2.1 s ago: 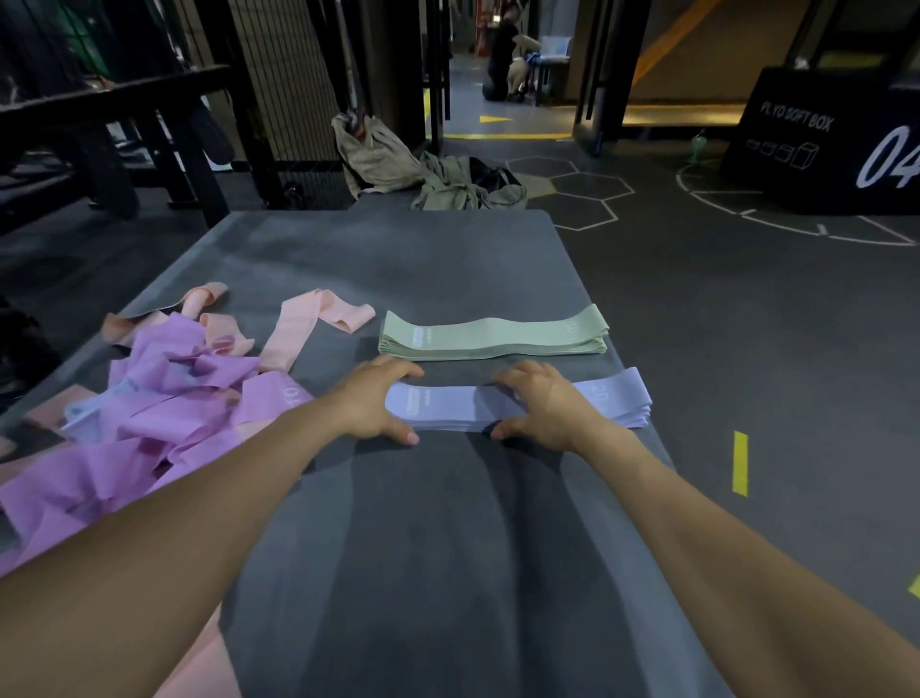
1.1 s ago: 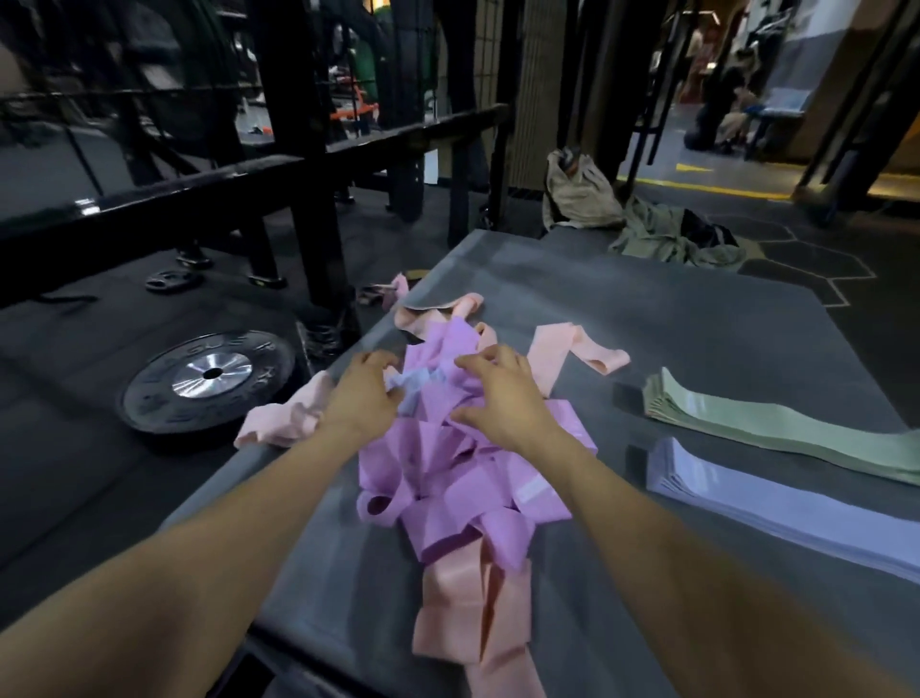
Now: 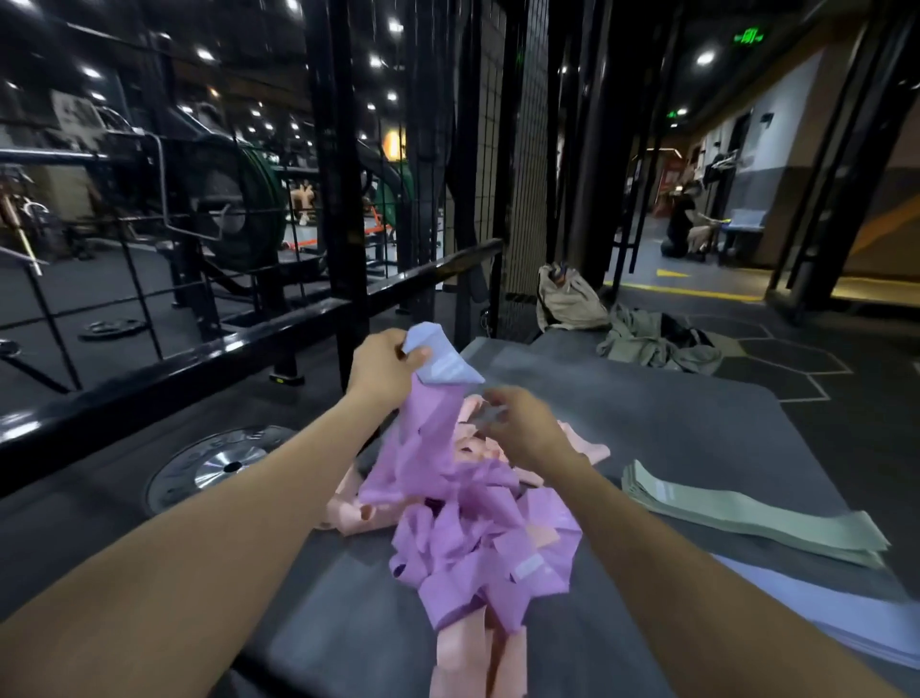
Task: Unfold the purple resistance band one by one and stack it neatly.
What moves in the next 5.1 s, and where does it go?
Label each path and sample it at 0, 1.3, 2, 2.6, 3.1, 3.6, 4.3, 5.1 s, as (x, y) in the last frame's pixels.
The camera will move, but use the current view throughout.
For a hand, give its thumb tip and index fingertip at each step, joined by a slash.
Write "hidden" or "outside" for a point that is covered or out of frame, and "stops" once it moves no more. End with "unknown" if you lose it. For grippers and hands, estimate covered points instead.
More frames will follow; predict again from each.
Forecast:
light blue resistance band: (438, 360) (640, 504) (721, 610) (657, 555) (771, 576) (791, 596) (783, 591) (777, 593)
left hand: (423, 345)/(418, 359) (616, 363)/(599, 404) (680, 429)/(698, 444) (547, 439)/(560, 438) (618, 498)/(621, 488) (648, 528)/(657, 535) (642, 539)/(636, 526) (650, 588)/(653, 536)
right hand: (481, 424)/(478, 406) (631, 417)/(646, 405) (707, 481)/(722, 499) (789, 696)/outside outside outside outside (721, 599)/(714, 547)

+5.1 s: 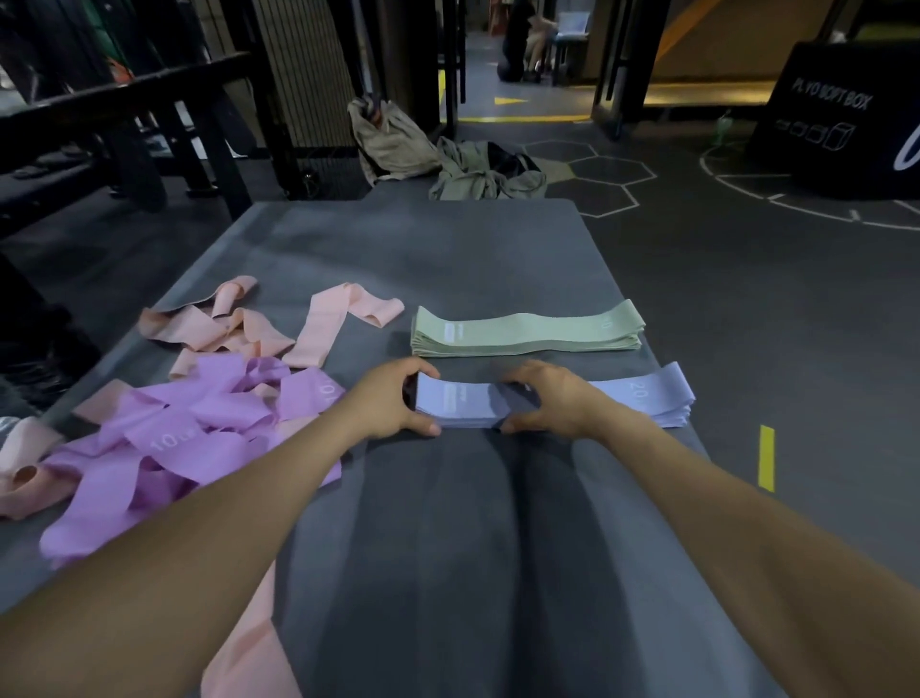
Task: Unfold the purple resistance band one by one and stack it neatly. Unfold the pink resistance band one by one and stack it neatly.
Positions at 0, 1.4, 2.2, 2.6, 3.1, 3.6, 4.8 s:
purple resistance band: (180, 439) (180, 439) (180, 457) (179, 402) (209, 277) (376, 389) (447, 530)
left hand: (436, 436)/(438, 382) (459, 400)/(457, 356) (136, 546)/(132, 488) (124, 471)/(113, 419) (183, 329)/(135, 346) (262, 306)/(258, 292) (375, 435)/(387, 441)
right hand: (499, 424)/(498, 374) (523, 411)/(519, 359) (203, 493)/(235, 426) (181, 339)/(167, 339) (212, 156)/(173, 169) (431, 294)/(398, 287) (505, 465)/(486, 429)

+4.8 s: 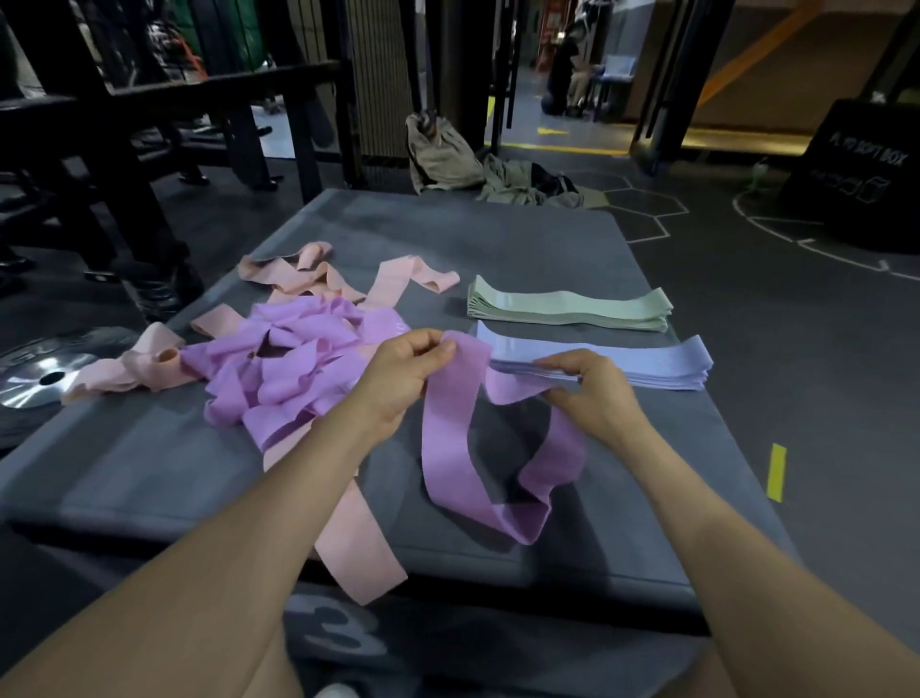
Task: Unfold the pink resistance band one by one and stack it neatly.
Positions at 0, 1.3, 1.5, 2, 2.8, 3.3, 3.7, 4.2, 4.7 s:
purple resistance band: (496, 439) (465, 458) (493, 428) (519, 346) (613, 428) (628, 449) (624, 434) (581, 456) (581, 456)
purple resistance band: (374, 338) (374, 338) (374, 338) (374, 338) (374, 338) (374, 338) (374, 338) (374, 338) (348, 385)
left hand: (453, 346)/(464, 349) (467, 346)/(463, 330) (477, 369)/(483, 363) (493, 366)/(473, 362) (466, 368)/(458, 400) (472, 405)/(470, 407) (461, 397)/(456, 392) (446, 395)/(448, 388) (287, 402)/(289, 381)
right hand: (549, 390)/(535, 362) (484, 328)/(478, 331) (513, 297)/(510, 303) (667, 225)/(654, 232) (735, 418)/(722, 424) (744, 432)/(736, 449) (733, 428)/(725, 437) (669, 402)/(665, 393) (368, 403)/(375, 381)

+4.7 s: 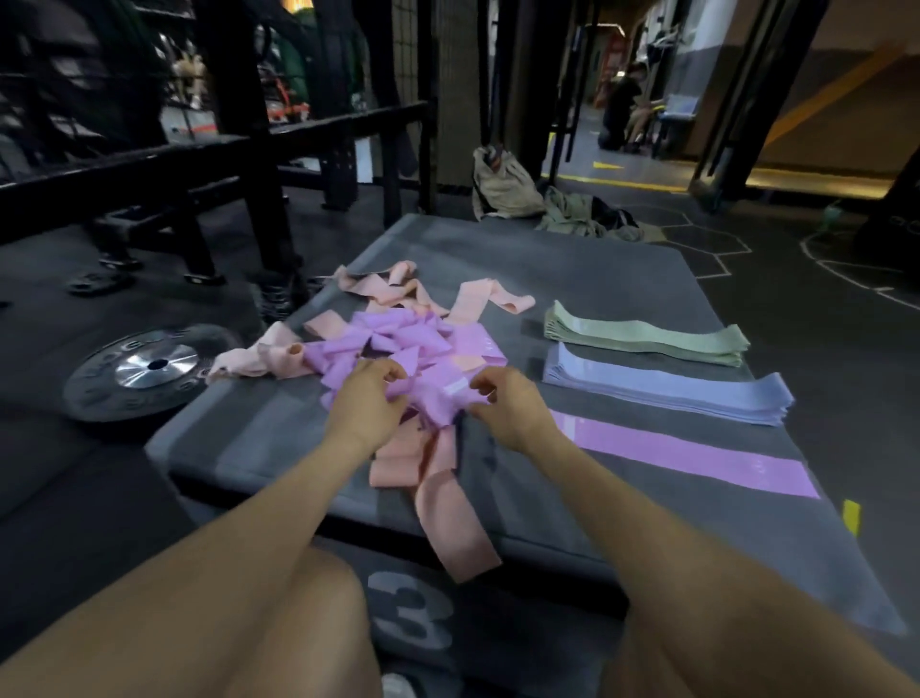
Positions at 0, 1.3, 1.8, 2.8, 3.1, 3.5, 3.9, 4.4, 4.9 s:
purple resistance band: (446, 389) (486, 280) (493, 285) (562, 431) (536, 445) (527, 446) (539, 449) (593, 429) (681, 442)
left hand: (397, 398)/(398, 379) (491, 192)/(496, 187) (445, 218)/(448, 203) (449, 364)/(451, 358) (437, 386)/(427, 382) (442, 393)/(431, 394) (452, 421)/(452, 411) (452, 382)/(462, 368) (538, 403)/(544, 389)
right hand: (468, 405)/(473, 387) (477, 181)/(496, 199) (500, 375)/(515, 362) (676, 435)/(689, 427) (652, 437)/(652, 437) (628, 446)/(659, 475) (634, 453)/(644, 457) (710, 437)/(727, 442) (818, 466)/(832, 464)

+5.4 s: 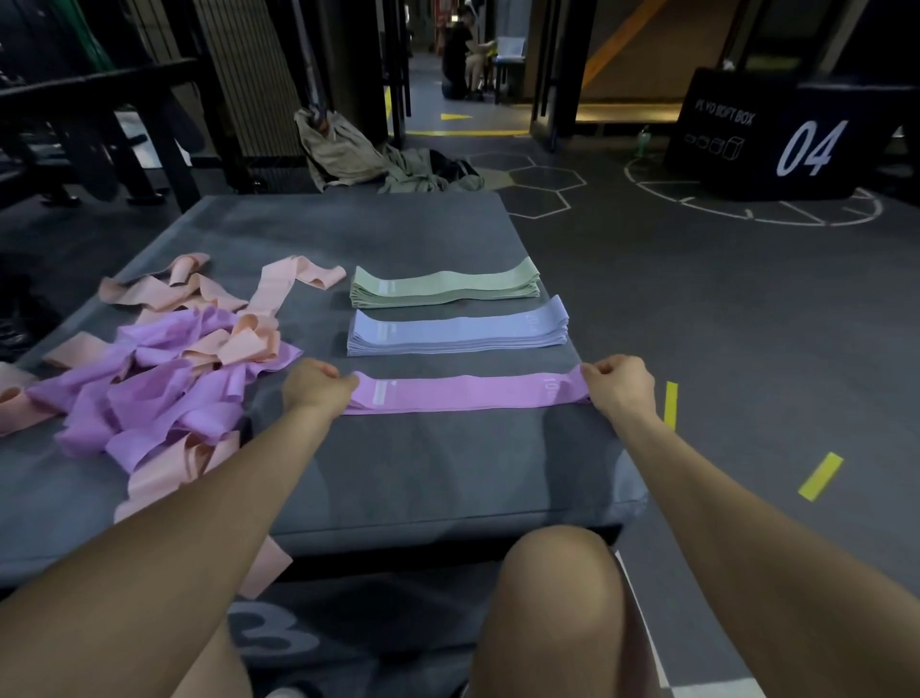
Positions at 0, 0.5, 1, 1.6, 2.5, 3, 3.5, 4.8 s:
purple resistance band: (180, 417) (180, 417) (180, 417) (180, 417) (183, 400) (150, 331) (199, 310) (229, 390)
left hand: (348, 379)/(346, 380) (337, 390)/(333, 376) (380, 386)/(379, 359) (382, 396)/(391, 376) (158, 400)/(147, 385) (99, 315)/(100, 327) (106, 295)/(106, 317) (187, 343)/(195, 335)
right hand: (588, 368)/(586, 376) (593, 378)/(582, 374) (523, 382)/(525, 358) (497, 391)/(489, 368) (198, 387)/(206, 397) (147, 264)/(138, 270) (219, 230)/(218, 243) (242, 341)/(210, 333)

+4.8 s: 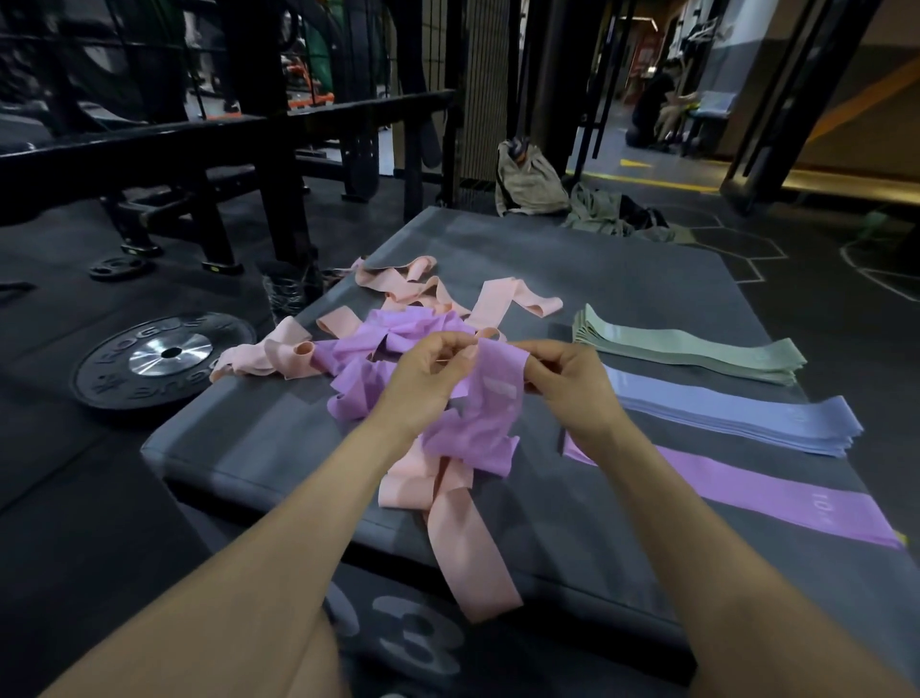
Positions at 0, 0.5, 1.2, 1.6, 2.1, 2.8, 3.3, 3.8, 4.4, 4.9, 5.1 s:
purple resistance band: (486, 403) (478, 398) (469, 365) (477, 383) (465, 386) (469, 384) (471, 399) (534, 369) (708, 447) (716, 473) (719, 474)
left hand: (470, 350)/(479, 344) (468, 346)/(471, 359) (410, 312)/(416, 319) (389, 326)/(396, 329) (373, 326)/(381, 344) (360, 329)/(370, 345) (366, 331)/(376, 349) (398, 344)/(399, 335) (569, 386)/(574, 380) (587, 425)/(589, 433) (588, 414)/(586, 431)
right hand: (518, 362)/(495, 346) (475, 389)/(472, 377) (495, 405)/(489, 406) (538, 400)/(554, 410) (574, 431)/(567, 426) (594, 414)/(578, 386) (563, 425)/(566, 395) (670, 369)/(670, 384) (880, 476)/(874, 480) (878, 514)/(875, 513) (897, 501)/(883, 511)

